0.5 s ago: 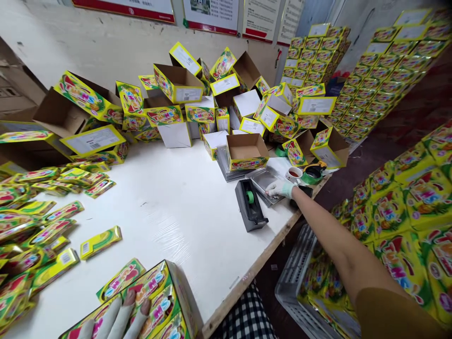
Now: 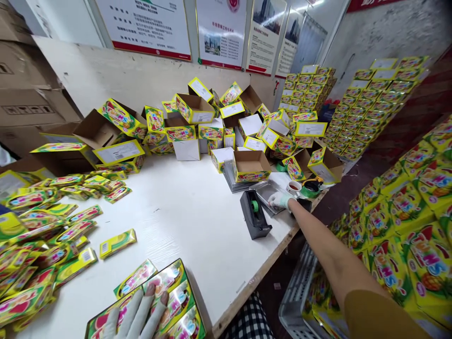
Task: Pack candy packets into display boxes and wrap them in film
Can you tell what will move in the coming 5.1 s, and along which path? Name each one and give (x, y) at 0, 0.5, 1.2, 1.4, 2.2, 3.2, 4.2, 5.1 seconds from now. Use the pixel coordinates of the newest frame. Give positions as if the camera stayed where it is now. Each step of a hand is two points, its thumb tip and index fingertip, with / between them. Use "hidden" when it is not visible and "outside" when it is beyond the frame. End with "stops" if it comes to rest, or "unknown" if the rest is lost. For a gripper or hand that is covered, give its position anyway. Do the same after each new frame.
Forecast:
clear plastic lid: (272, 191) (274, 190) (145, 267) (151, 285) (155, 282) (153, 288) (146, 296) (148, 291)

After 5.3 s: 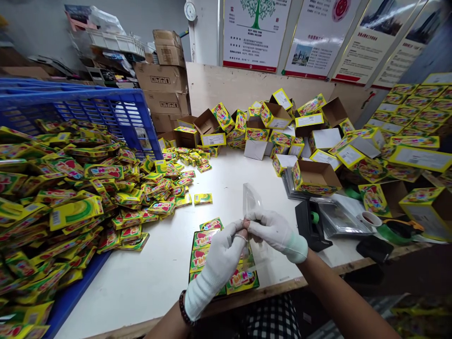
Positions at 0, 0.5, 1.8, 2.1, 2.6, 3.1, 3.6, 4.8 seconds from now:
clear plastic lid: (254, 218) (254, 224) (251, 226) (233, 222) (243, 226) (244, 242) stops
left hand: (247, 230)/(253, 224) (250, 237)/(255, 234) (231, 218)/(229, 209) (211, 216)/(206, 215) (234, 237)/(234, 218) (238, 259)/(235, 233) (234, 257)/(234, 234) (235, 256)/(235, 235)
right hand: (244, 224)/(245, 231) (248, 228)/(247, 234) (255, 215)/(254, 221) (267, 206)/(266, 213) (243, 232)/(243, 234) (231, 241)/(229, 244) (229, 242)/(228, 245) (230, 235)/(229, 242)

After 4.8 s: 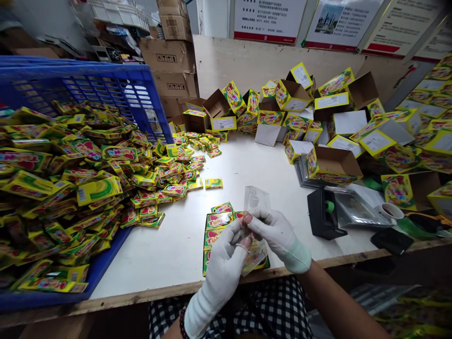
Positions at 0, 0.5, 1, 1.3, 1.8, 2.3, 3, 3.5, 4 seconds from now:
filled candy display box: (235, 243) (235, 243) (235, 243) (235, 243) (235, 243) (235, 243) (239, 242) (243, 242) (245, 237)
clear plastic lid: (256, 226) (256, 226) (258, 226) (250, 218) (209, 227) (230, 238) (236, 240) (239, 238) (241, 236)
clear plastic lid: hidden hidden hidden (260, 198) (281, 203) (285, 194) stops
left hand: (250, 238)/(249, 218) (250, 239)/(247, 220) (248, 228)/(250, 224) (232, 205)/(235, 207) (227, 223)/(234, 211) (217, 209)/(217, 200) (244, 223)/(247, 219) (261, 229)/(260, 217) (258, 234)/(260, 220)
right hand: (245, 218)/(242, 224) (245, 219)/(242, 223) (248, 222)/(243, 227) (258, 214)/(256, 219) (289, 207)/(290, 202) (250, 207)/(247, 206) (252, 212)/(247, 211) (271, 262)/(264, 246) (259, 234)/(265, 210)

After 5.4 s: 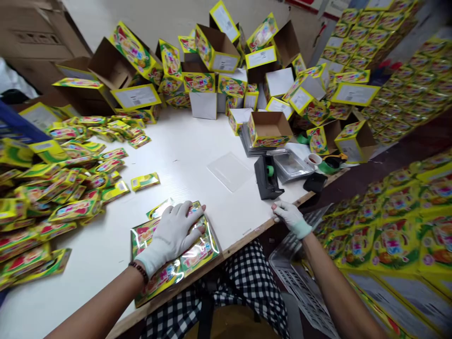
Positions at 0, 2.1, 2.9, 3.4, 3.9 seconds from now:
filled candy display box: (175, 252) (187, 206) (188, 209) (187, 207) (181, 208)
clear plastic lid: (175, 250) (188, 203) (190, 205) (189, 204) (185, 201)
left hand: (203, 226)/(205, 209) (198, 231)/(207, 224) (192, 236)/(199, 231) (204, 233)/(206, 227) (207, 224)/(209, 217)
right hand: (270, 205)/(272, 209) (280, 196)/(279, 199) (227, 226)/(228, 228) (209, 231)/(211, 233) (214, 194)/(219, 178)

